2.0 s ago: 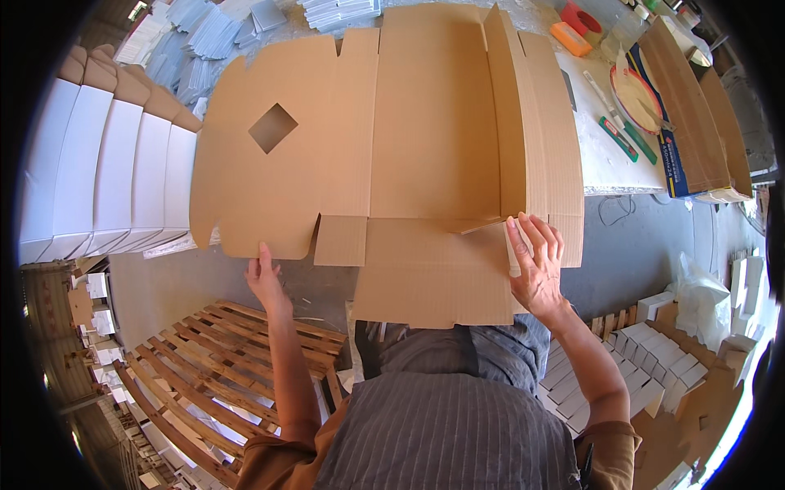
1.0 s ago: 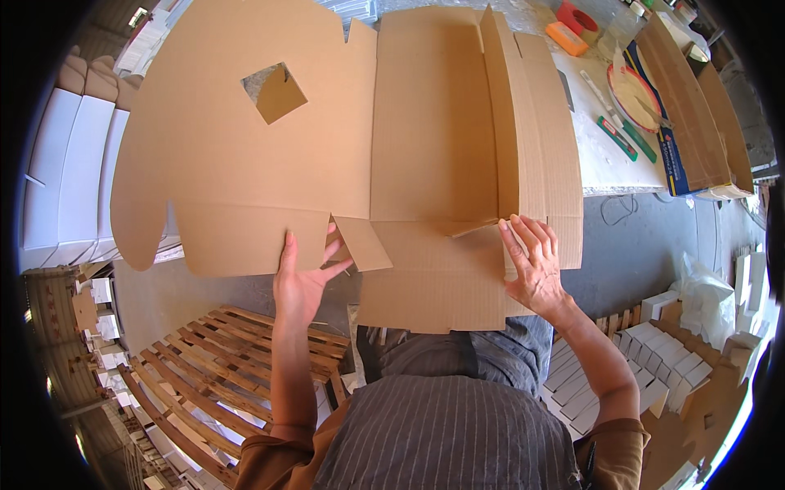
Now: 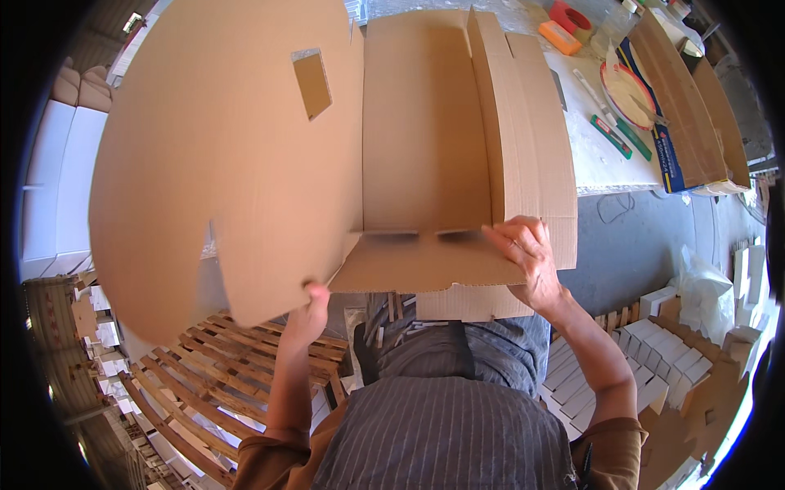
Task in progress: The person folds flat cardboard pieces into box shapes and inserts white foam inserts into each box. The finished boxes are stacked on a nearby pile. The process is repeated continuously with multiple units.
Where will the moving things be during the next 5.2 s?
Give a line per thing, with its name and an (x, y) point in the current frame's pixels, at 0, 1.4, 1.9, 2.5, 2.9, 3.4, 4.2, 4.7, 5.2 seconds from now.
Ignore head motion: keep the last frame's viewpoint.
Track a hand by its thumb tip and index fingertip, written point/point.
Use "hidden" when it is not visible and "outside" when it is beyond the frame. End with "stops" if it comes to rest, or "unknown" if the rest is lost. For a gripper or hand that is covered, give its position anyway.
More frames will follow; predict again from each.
brown and white cardboard box blank with diamond cutout: (368, 147) (365, 159) (365, 159) (366, 166) (370, 172) (393, 161) (435, 128) (446, 137) (477, 130)
left hand: (319, 282)/(322, 275) (314, 306)/(316, 284) (318, 304)/(322, 281) (305, 291)/(314, 262) (309, 289)/(328, 268) (283, 274)/(292, 261) (460, 333)/(459, 297) (443, 335)/(433, 315) (428, 294)/(417, 278)
right hand: (503, 262)/(491, 229) (485, 248)/(510, 215) (455, 296)/(463, 253) (432, 279)/(427, 249) (419, 288)/(415, 263) (524, 264)/(496, 207) (543, 264)/(557, 265) (554, 226)/(564, 207) (568, 220)/(567, 212)

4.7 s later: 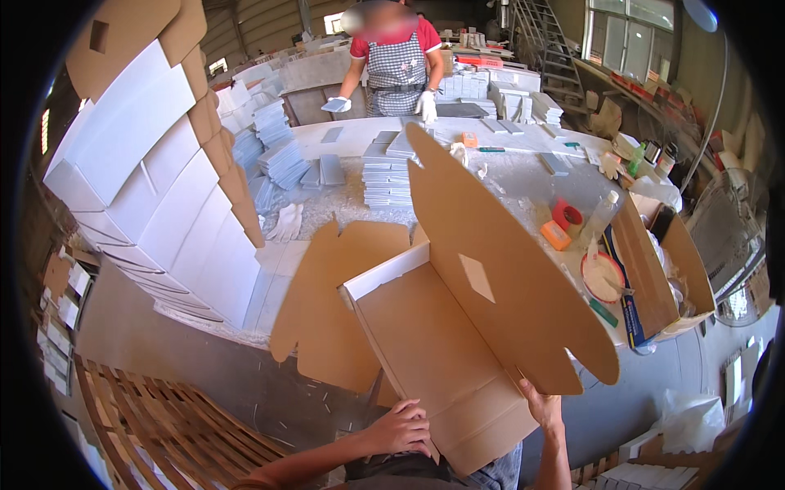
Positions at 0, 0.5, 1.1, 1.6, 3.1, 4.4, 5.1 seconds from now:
brown and white cardboard box blank with diamond cutout: (456, 316) (478, 313) (456, 302) (448, 304) (432, 302) (446, 306) outside
left hand: (429, 453)/(423, 438) (422, 423)/(416, 410) (380, 393)/(387, 386) (371, 418)/(382, 395) (399, 390)/(398, 360) (414, 388)/(412, 378) (380, 177)/(367, 164)
right hand: (523, 379)/(532, 367) (535, 376)/(535, 371) (485, 388)/(468, 379) (470, 397)/(479, 366) (451, 412)/(469, 380) (486, 390)/(478, 382) (535, 386)/(513, 365)

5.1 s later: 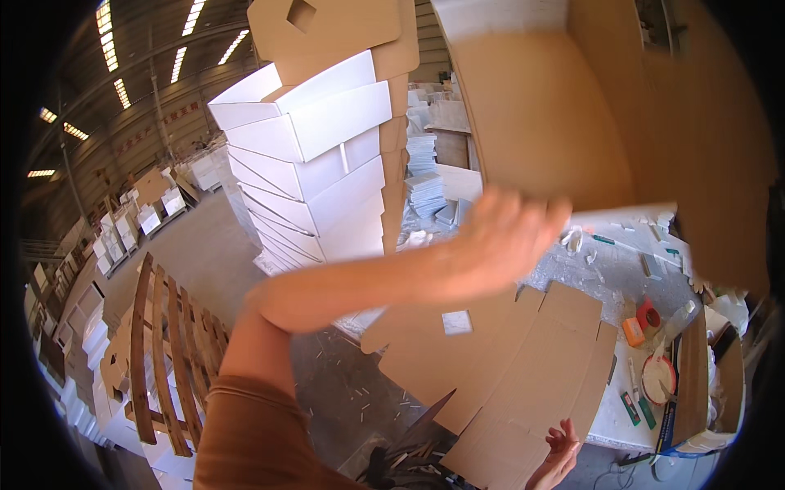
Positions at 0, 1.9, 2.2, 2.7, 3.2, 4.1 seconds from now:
right hand: (575, 435)/(564, 416) (550, 454)/(551, 446) (568, 457)/(594, 449) (557, 455)/(577, 453) (577, 449)/(579, 446) (546, 446)/(549, 445)

